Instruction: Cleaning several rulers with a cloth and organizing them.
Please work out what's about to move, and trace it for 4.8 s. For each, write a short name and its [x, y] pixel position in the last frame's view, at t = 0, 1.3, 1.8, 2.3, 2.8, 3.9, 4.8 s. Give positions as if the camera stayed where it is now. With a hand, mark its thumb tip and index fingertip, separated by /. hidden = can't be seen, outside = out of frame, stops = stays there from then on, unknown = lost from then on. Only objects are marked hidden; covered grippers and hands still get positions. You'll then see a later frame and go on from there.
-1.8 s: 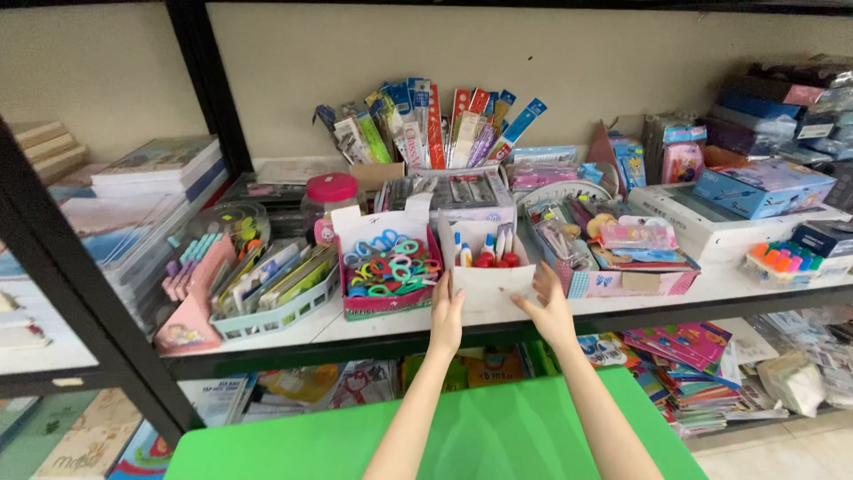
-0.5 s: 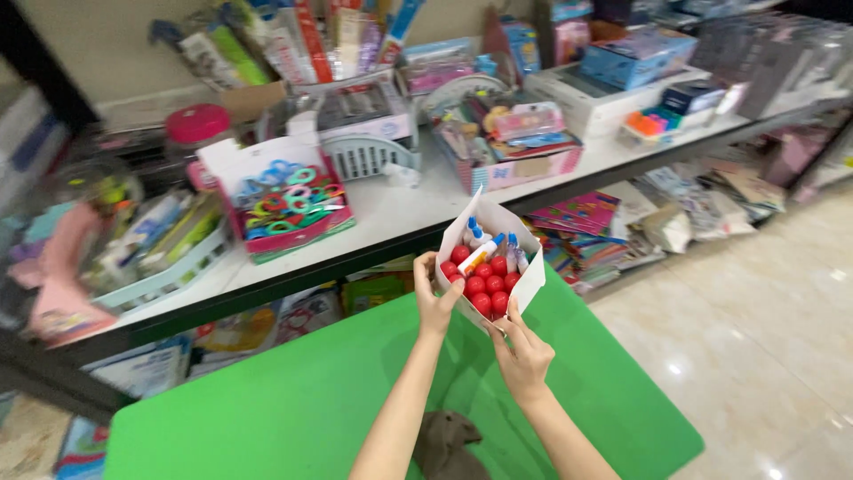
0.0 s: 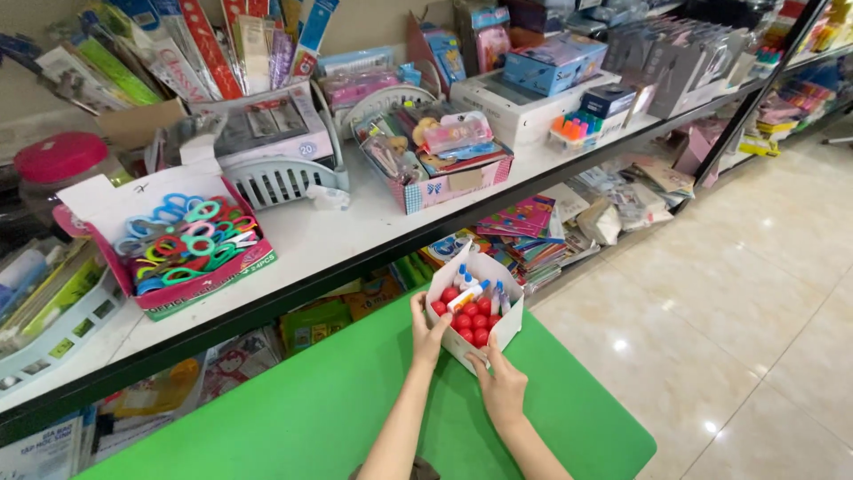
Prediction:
white box of glue bottles: [473, 311] [477, 288] stops
pink box of scissors: [184, 243] [184, 243] [184, 243] [186, 244] [194, 246] outside outside
left hand: [449, 314]/[430, 291] [416, 357]/[389, 317] [220, 367]/[172, 335] [153, 286]/[117, 274] [135, 291]/[127, 275] outside outside
right hand: [470, 356]/[491, 331] [437, 361]/[475, 320] [269, 348]/[290, 285] [261, 237]/[272, 215] [267, 237]/[263, 231] outside outside/[142, 467]

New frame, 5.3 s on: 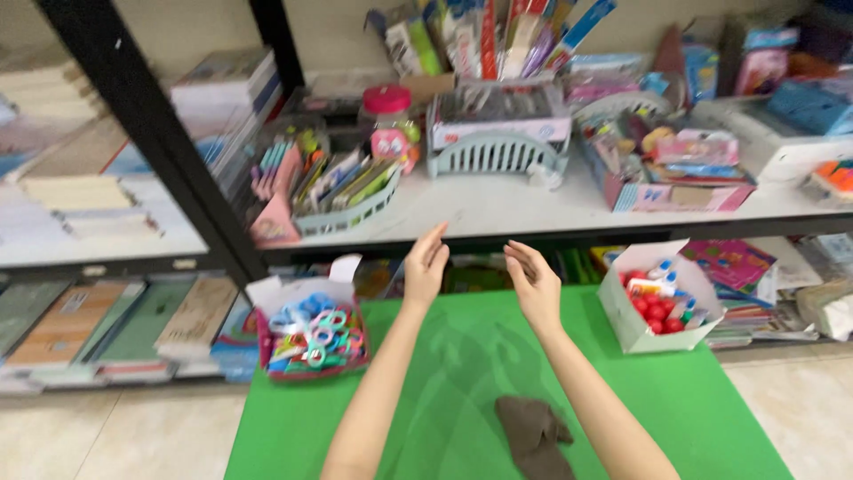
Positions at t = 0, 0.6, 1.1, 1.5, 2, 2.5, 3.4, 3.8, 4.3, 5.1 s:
pale blue basket with box of compasses: [498, 128] [498, 128] [499, 125] [504, 133] [487, 146] [503, 148] [498, 169] [525, 191] [514, 270] [306, 463]
small crumpled clear plastic wrapper: [542, 176] [542, 176] [542, 176] [539, 181] [511, 218] [484, 222] hidden hidden [551, 188] [551, 188]
left hand: [446, 249]/[443, 226] [462, 181]/[446, 161] [453, 167]/[445, 147] [447, 173]/[443, 152] [512, 178]/[455, 147] [496, 178]/[447, 141] [465, 198]/[447, 160] [478, 228]/[465, 181] [451, 339]/[431, 270] outside/[227, 475]
right hand: [511, 260]/[513, 243] [537, 168]/[559, 149] [537, 167]/[551, 143] [547, 187]/[556, 155] [528, 214]/[529, 184] [499, 220]/[496, 197] [558, 191]/[550, 194] [584, 218]/[592, 213] [595, 334]/[595, 311] outside

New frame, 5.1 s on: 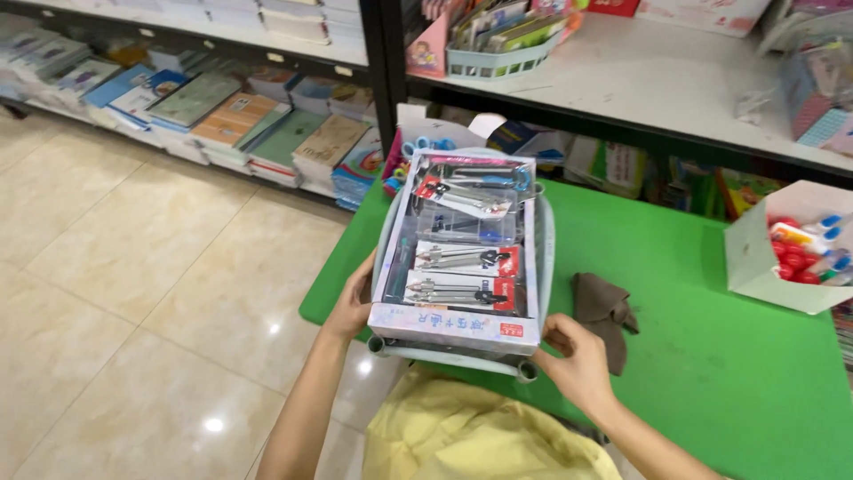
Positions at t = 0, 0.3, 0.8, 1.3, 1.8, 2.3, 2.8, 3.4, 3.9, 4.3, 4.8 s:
pale blue basket with box of compasses: [462, 256] [432, 250] [371, 269] [379, 278] [399, 262] [396, 257] [396, 255] [403, 243] stops
left hand: [394, 305]/[388, 246] [361, 311]/[354, 242] [305, 333]/[296, 267] [320, 324]/[315, 276] [333, 285]/[335, 241] [332, 276]/[335, 231] [331, 270]/[335, 230] [329, 198]/[322, 134] [646, 166]/[660, 95] [714, 161]/[728, 101] [688, 71]/[688, 26]
right hand: [530, 347]/[538, 332] [506, 347]/[513, 327] [448, 351]/[455, 334] [438, 355]/[448, 340] [450, 327]/[454, 323] [446, 326]/[451, 322] [441, 321]/[447, 316] [515, 272]/[511, 255] [671, 218]/[705, 179] [753, 178]/[819, 135] [721, 95]/[782, 56]

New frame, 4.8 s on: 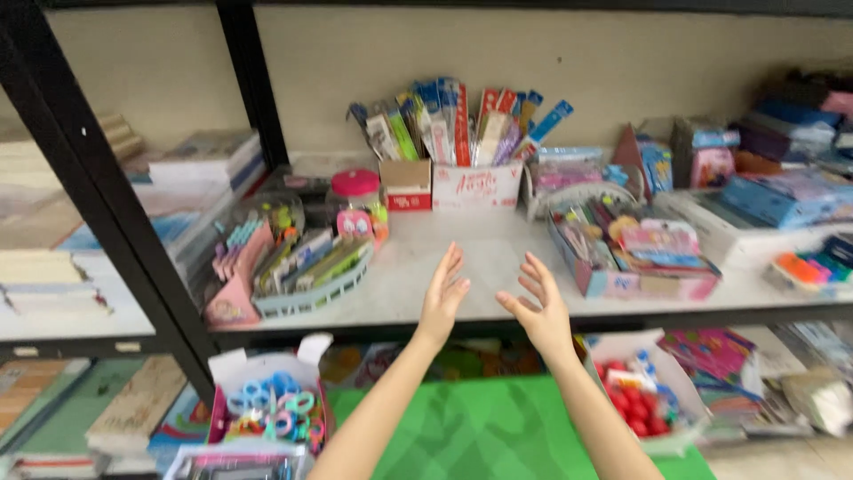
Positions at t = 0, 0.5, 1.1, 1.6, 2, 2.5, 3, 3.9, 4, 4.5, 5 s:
white Acrylic box of rulers: [477, 157] [477, 157] [477, 157] [474, 163] [479, 172] [476, 177] [482, 187] [486, 251] [485, 253] [475, 268] [474, 356]
left hand: [467, 283]/[452, 246] [444, 239]/[433, 214] [443, 219]/[432, 195] [443, 225]/[433, 204] [442, 225]/[432, 205] [439, 219]/[427, 201] [442, 218]/[426, 199] [482, 313]/[430, 257] [478, 313]/[421, 254] [471, 332]/[415, 276] [464, 469]/[422, 395]
right hand: [501, 299]/[530, 257] [457, 251]/[484, 217] [447, 200]/[465, 177] [459, 180]/[460, 166] [474, 178]/[473, 173] [488, 186]/[490, 186] [460, 206]/[475, 200] [464, 305]/[485, 293] [520, 275]/[528, 265] [560, 246]/[562, 248] [586, 326]/[581, 322]

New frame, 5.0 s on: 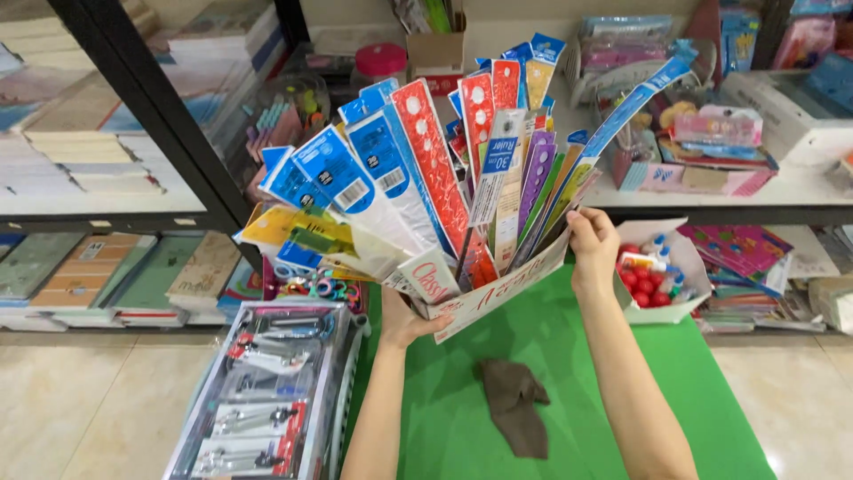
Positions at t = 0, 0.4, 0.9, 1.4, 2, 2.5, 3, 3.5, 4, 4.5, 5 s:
white Acrylic box of rulers: [473, 240] [481, 300] [481, 305] [485, 305] [565, 376] [640, 424] [623, 404] [493, 326] [441, 284] [438, 281] [415, 259]
left hand: [448, 320]/[419, 265] [463, 362]/[424, 296] [438, 358]/[414, 304] [435, 340]/[420, 314] [488, 396]/[478, 370] [551, 449]/[544, 409] [538, 447]/[537, 358] [448, 382]/[426, 324] [406, 329]/[369, 311] [400, 325]/[360, 315] [445, 264]/[404, 228]
right hand: [574, 213]/[572, 211] [552, 286]/[552, 281] [560, 307]/[567, 303] [568, 351]/[574, 359] [671, 465]/[667, 467] outside [756, 473]/[743, 468] [581, 370]/[578, 369] [514, 311]/[511, 315] [505, 303]/[505, 303] [590, 251]/[587, 249]

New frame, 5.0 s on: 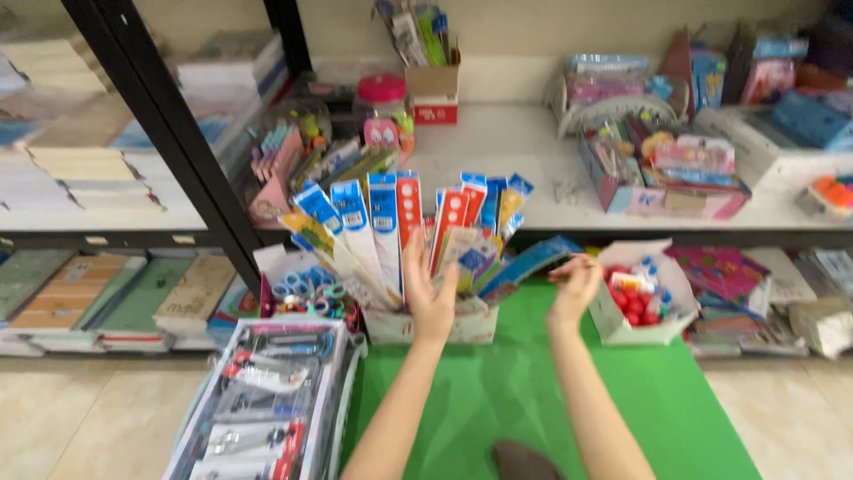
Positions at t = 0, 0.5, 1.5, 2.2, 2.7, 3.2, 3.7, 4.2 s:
small red and brown box of rulers: [429, 77] [429, 77] [429, 76] [473, 95] [605, 75] [801, 233] [762, 384] [740, 399]
left hand: [449, 265]/[411, 233] [454, 128]/[444, 107] [441, 117]/[421, 97] [466, 95]/[451, 85] [576, 91]/[555, 31] [717, 279]/[719, 189] [719, 442]/[728, 380] [704, 470]/[720, 405]
right hand: [580, 260]/[578, 259] [510, 158]/[512, 153] [450, 86]/[454, 76] [495, 105]/[504, 96] [659, 98]/[679, 87] outside [831, 436]/[847, 430] [797, 444]/[804, 439]

